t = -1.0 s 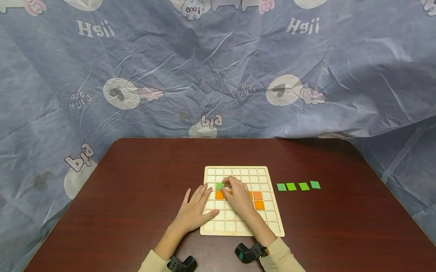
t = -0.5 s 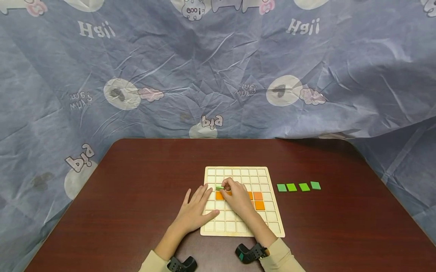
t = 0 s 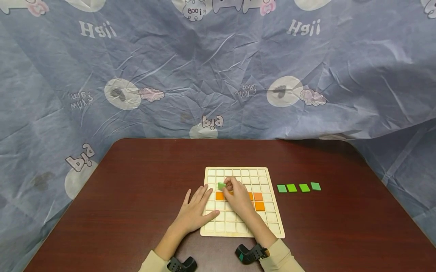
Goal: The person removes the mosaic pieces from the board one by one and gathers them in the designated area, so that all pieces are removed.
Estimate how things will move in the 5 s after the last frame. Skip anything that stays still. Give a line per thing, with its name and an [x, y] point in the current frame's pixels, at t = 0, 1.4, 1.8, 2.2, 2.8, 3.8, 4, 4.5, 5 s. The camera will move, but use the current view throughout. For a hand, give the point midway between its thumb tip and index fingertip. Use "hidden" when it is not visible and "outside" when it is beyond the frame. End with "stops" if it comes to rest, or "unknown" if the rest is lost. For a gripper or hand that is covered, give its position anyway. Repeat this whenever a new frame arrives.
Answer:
light green square tile: [222, 186] [256, 171] [301, 172] [330, 179] [328, 183] [325, 184] stops
right hand: [228, 186] [264, 170] [311, 171] [337, 178] [335, 183] [336, 180] [333, 176] [324, 173] [309, 170]

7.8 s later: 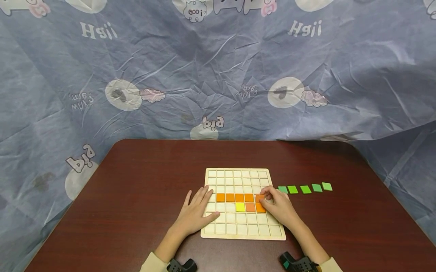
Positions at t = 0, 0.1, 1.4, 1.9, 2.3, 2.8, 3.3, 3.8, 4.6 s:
pale orange square tile: [260, 198] [260, 198] [287, 197] [286, 203] stops
right hand: [265, 198] [266, 198] [292, 195] [289, 200] [289, 200] [291, 196] [282, 194] [257, 195] [253, 197]

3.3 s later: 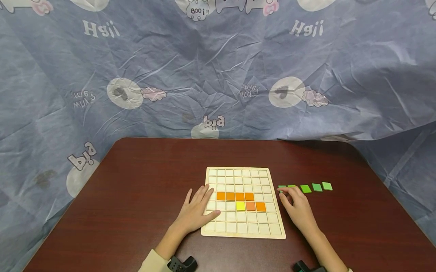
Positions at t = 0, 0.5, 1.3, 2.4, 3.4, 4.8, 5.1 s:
right hand: [283, 193] [258, 194] [253, 195] stops

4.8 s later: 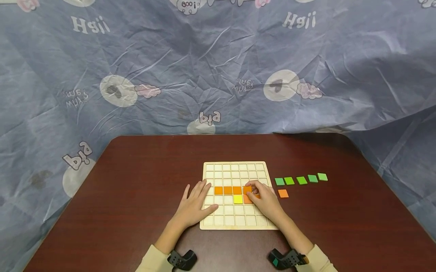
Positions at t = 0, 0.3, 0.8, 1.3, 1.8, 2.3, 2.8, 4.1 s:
orange square tile: [247, 190] [247, 189] [247, 189] [247, 189] [253, 183] [275, 181] [300, 185] [293, 194]
right hand: [251, 191] [251, 191] [251, 190] [251, 189] [255, 184] [279, 181] [302, 184] [296, 191]

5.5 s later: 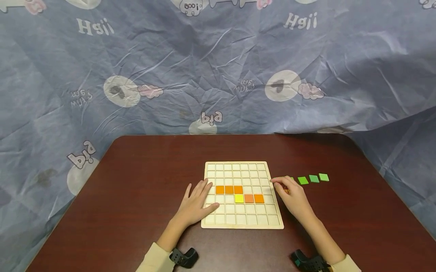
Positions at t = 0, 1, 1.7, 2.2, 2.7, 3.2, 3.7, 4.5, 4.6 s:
orange square tile: [238, 190] [238, 190] [238, 190] [239, 189] [239, 189] [240, 187] [260, 182] [298, 185] [302, 184]
right hand: [277, 183] [243, 186] [241, 187] [241, 189] [241, 190] [242, 187] [262, 182] [300, 183] [304, 183]

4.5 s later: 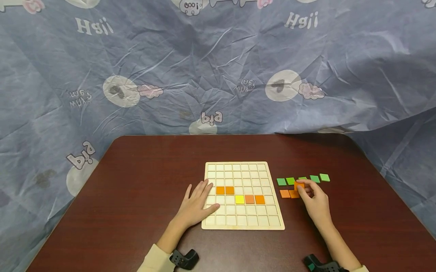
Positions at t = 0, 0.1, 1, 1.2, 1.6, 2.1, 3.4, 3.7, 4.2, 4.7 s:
orange square tile: [299, 186] [303, 185] [307, 190] stops
right hand: [301, 184] [305, 183] [309, 188] [308, 188] [308, 189] [308, 189] [313, 186] [312, 184] [282, 184] [240, 183]

